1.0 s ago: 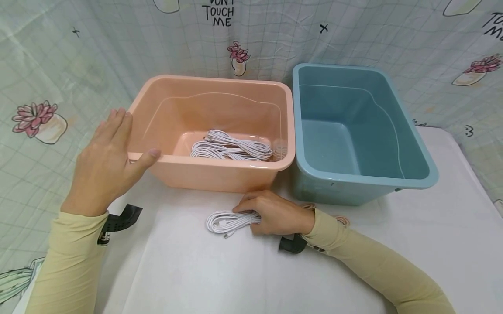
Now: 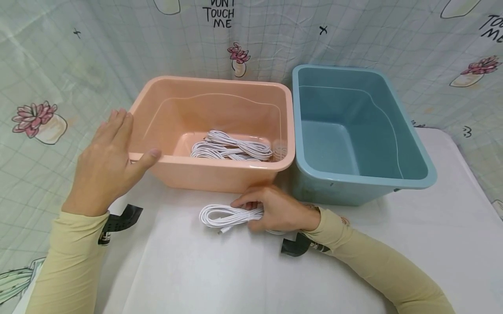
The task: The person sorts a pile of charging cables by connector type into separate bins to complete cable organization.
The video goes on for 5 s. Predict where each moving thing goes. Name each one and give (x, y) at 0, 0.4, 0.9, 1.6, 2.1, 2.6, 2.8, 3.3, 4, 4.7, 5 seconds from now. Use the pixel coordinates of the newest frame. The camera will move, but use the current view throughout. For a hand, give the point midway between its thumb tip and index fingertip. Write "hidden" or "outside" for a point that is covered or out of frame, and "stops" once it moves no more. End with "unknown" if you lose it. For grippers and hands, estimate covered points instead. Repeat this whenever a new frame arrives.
coiled white charging cable: (238, 216) (237, 217) (235, 214) (235, 206) (232, 205) (229, 193) (229, 185) (226, 160) (228, 120) (219, 97) (219, 91)
right hand: (240, 217) (238, 219) (237, 216) (238, 208) (236, 206) (237, 195) (238, 187) (236, 163) (236, 121) (226, 98) (224, 93)

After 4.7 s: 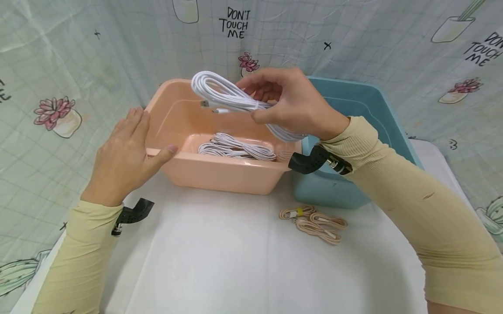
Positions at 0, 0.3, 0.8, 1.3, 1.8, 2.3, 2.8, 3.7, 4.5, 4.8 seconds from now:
coiled white charging cable: (240, 100) (238, 95) (233, 94) (231, 100) (229, 111) (229, 113) (240, 151) stops
right hand: (244, 101) (242, 97) (235, 95) (233, 102) (231, 112) (231, 114) (228, 113) (232, 102) (269, 165) (286, 197)

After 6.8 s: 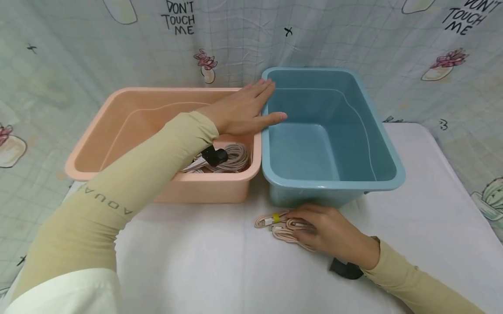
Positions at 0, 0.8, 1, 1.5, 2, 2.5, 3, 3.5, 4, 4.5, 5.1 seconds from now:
small coiled pink cable: (300, 224) (300, 226) (302, 227) (304, 229) (305, 229) (303, 227) (303, 228) (302, 231) (302, 231) (303, 232) (315, 223)
right hand: (289, 226) (292, 225) (294, 228) (301, 229) (300, 229) (299, 227) (297, 230) (296, 232) (297, 233) (297, 234) (311, 225)

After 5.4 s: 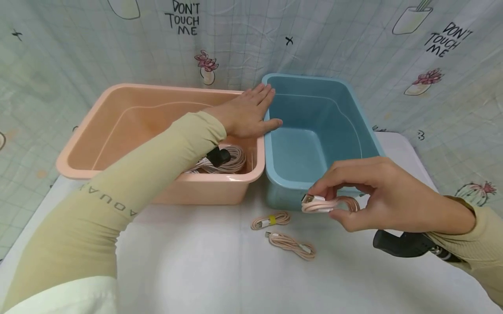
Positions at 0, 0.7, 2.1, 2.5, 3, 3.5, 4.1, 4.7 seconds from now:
small coiled pink cable: (328, 205) (318, 156) (299, 110) (298, 110) (296, 115) (296, 120) (297, 125) (289, 161)
right hand: (323, 206) (317, 158) (294, 107) (294, 107) (293, 112) (292, 117) stops

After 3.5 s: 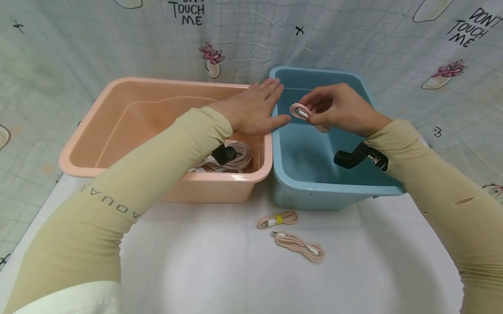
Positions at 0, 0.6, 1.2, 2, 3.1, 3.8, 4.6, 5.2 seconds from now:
small coiled pink cable: (307, 115) (307, 121) (298, 159) stops
right hand: (302, 112) (302, 113) (302, 112) (302, 111) (304, 157) (280, 242) (288, 251) (290, 249)

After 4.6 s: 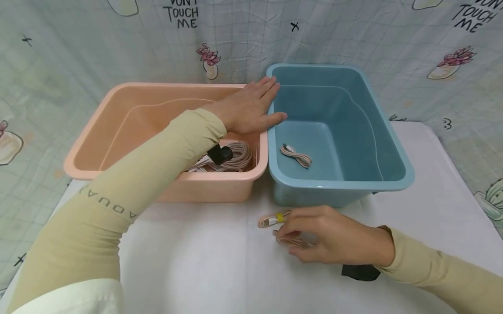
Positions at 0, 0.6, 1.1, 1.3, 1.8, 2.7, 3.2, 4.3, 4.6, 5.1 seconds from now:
long coiled pink cable: (292, 242) (296, 243) (296, 241) (296, 242) (295, 243) (296, 247) (299, 246) (302, 240) (307, 226) (316, 208)
right hand: (284, 248) (288, 247) (291, 246) (292, 246) (291, 247) (292, 251) (293, 249) (297, 241) (303, 229) (313, 211)

